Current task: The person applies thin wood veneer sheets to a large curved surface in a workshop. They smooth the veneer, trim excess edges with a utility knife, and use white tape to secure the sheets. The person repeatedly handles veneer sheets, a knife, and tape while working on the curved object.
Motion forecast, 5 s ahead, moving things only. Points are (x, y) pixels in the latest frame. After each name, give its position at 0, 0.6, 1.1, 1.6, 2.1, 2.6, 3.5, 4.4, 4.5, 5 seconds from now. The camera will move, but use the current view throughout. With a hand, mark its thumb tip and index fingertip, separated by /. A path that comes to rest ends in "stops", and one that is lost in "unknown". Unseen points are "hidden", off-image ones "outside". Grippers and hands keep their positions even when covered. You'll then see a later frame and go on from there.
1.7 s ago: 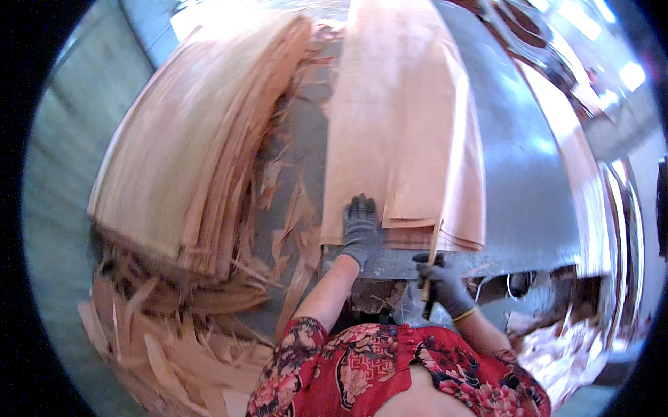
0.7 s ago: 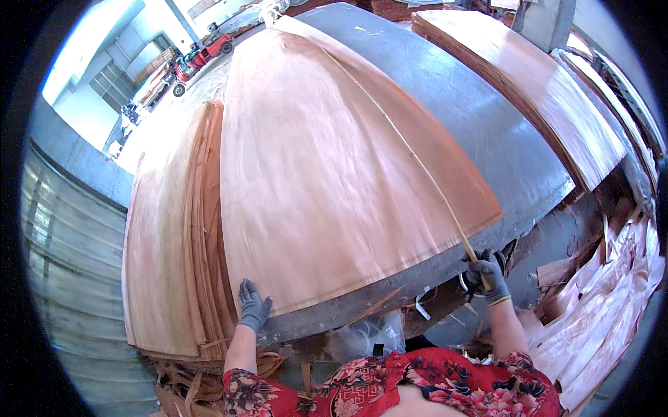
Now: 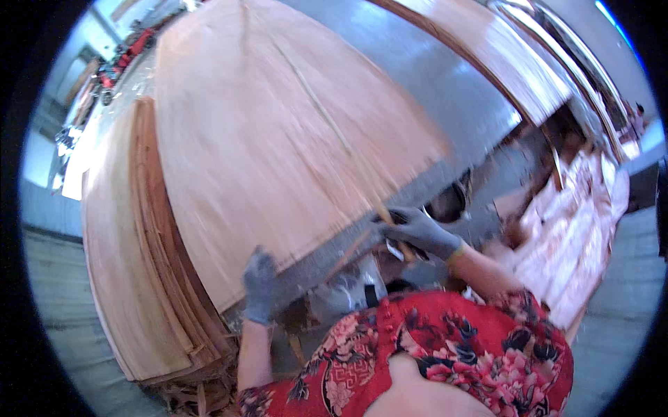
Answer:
long thin bamboo stick: (319, 109) (263, 131) (268, 115) (269, 113) (331, 237) (325, 228) (290, 174) outside outside (514, 103)
black utility knife: (415, 249) (451, 146) (444, 149) (439, 142) (270, 207) (226, 256) (266, 174) (291, 64) (324, 65) hidden
large veneer sheet with a crack: (287, 136) (299, 136) (323, 118) (319, 116) (274, 115) (226, 150) (178, 191) (142, 172) (135, 164) (258, 162)
left hand: (277, 266)/(268, 253) (294, 255)/(309, 253) (305, 261)/(316, 261) (310, 258)/(320, 256) (338, 245)/(345, 254) (374, 225)/(377, 217) (226, 292)/(206, 303) (136, 326)/(129, 322) (109, 324)/(101, 320) (252, 319)/(240, 307)
right hand: (382, 231)/(378, 222) (448, 147)/(457, 142) (444, 152)/(448, 149) (434, 144)/(437, 140) (272, 212)/(273, 209) (235, 260)/(233, 256) (190, 131)/(197, 123) outside/(220, 11) outside/(260, 1) (453, 74)/(447, 70)

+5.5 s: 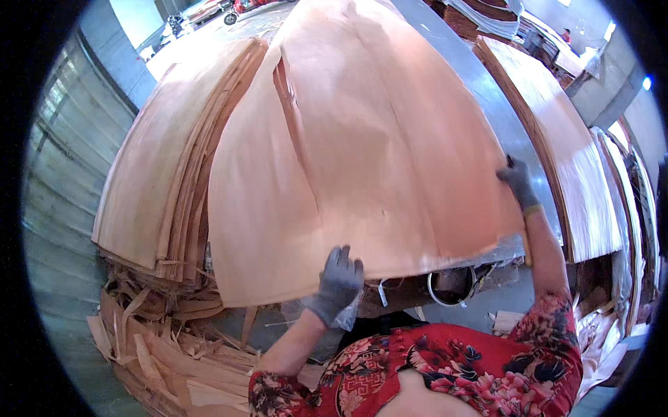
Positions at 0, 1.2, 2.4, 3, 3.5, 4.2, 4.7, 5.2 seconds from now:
long thin bamboo stick: (527, 250) hidden (541, 255) (536, 243) (581, 234) (556, 250) (580, 209) (591, 174)
black utility knife: hidden hidden (550, 215) (538, 259) (582, 260) (557, 267) (561, 248) (563, 226)
large veneer sheet with a crack: (360, 156) (482, 185) (471, 166) (476, 161) (489, 157) (488, 155) (476, 158) (468, 173)
left hand: (356, 274)/(355, 263) (484, 312)/(484, 301) (511, 245)/(501, 240) (477, 224)/(464, 205) (471, 224)/(459, 204) (452, 228)/(445, 205) (451, 229)/(448, 205) (462, 226)/(455, 204)
right hand: (500, 173)/(499, 167) (592, 243)/(595, 243) (531, 208)/(534, 209) (525, 266)/(532, 258) (576, 241)/(573, 241) (546, 271)/(548, 270) (568, 276)/(570, 275) (553, 228)/(553, 227)

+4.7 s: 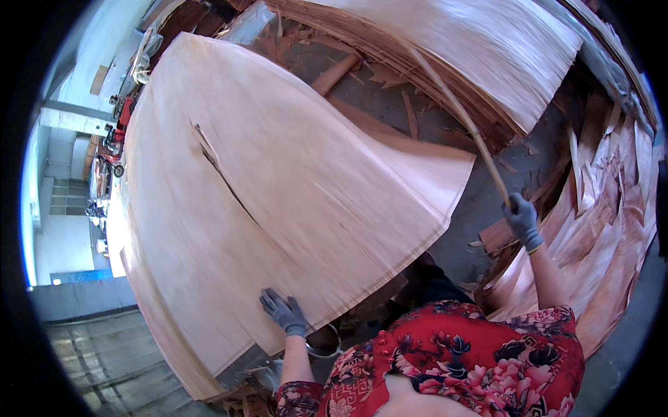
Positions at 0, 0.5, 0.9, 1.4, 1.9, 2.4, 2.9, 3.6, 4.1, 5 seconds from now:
long thin bamboo stick: (454, 104) (376, 38) stops
black utility knife: (431, 233) (375, 240) (301, 351) (247, 373) (203, 371) stops
large veneer sheet with a crack: (277, 188) (277, 217) stops
strip of white tape: (285, 360) (285, 360) (285, 360) (285, 360) (285, 360) (278, 351) (290, 367) (307, 302) (238, 284) (206, 254)
narrow veneer scrap: (257, 367) (257, 367) (257, 367) (257, 367) (257, 367) (257, 367) (284, 399) (270, 411) hidden hidden
left hand: (291, 297)/(268, 289) (295, 290)/(271, 284) (328, 350)/(307, 346) (400, 401)/(399, 399) (416, 397)/(416, 395) (371, 409)/(372, 405) (308, 398)/(301, 395) (275, 409)/(267, 409) (218, 315)/(190, 306) (201, 267)/(176, 264)
right hand: (507, 205)/(510, 201) (402, 206)/(404, 200) (339, 285)/(347, 278) (260, 330)/(264, 322) (289, 360)/(290, 354) (277, 352)/(277, 352) (284, 365)/(286, 364) (303, 278)/(304, 278) (215, 260)/(223, 256) (185, 239)/(189, 240)

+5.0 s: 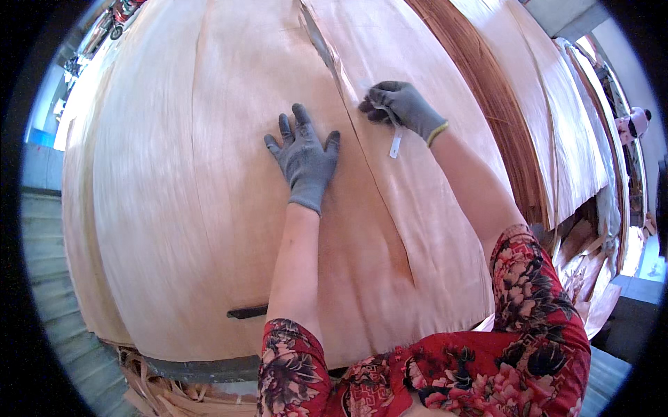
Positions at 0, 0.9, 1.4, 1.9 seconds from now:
strip of white tape: (395, 130) (334, 97) (363, 146) (366, 190)
left hand: (338, 138)/(293, 108) (349, 129)/(334, 95) (345, 121)/(339, 95) (354, 180)/(335, 139)
right hand: (372, 92)/(367, 98) (346, 96)/(356, 95) (376, 149)/(381, 157) (367, 189)/(380, 191)

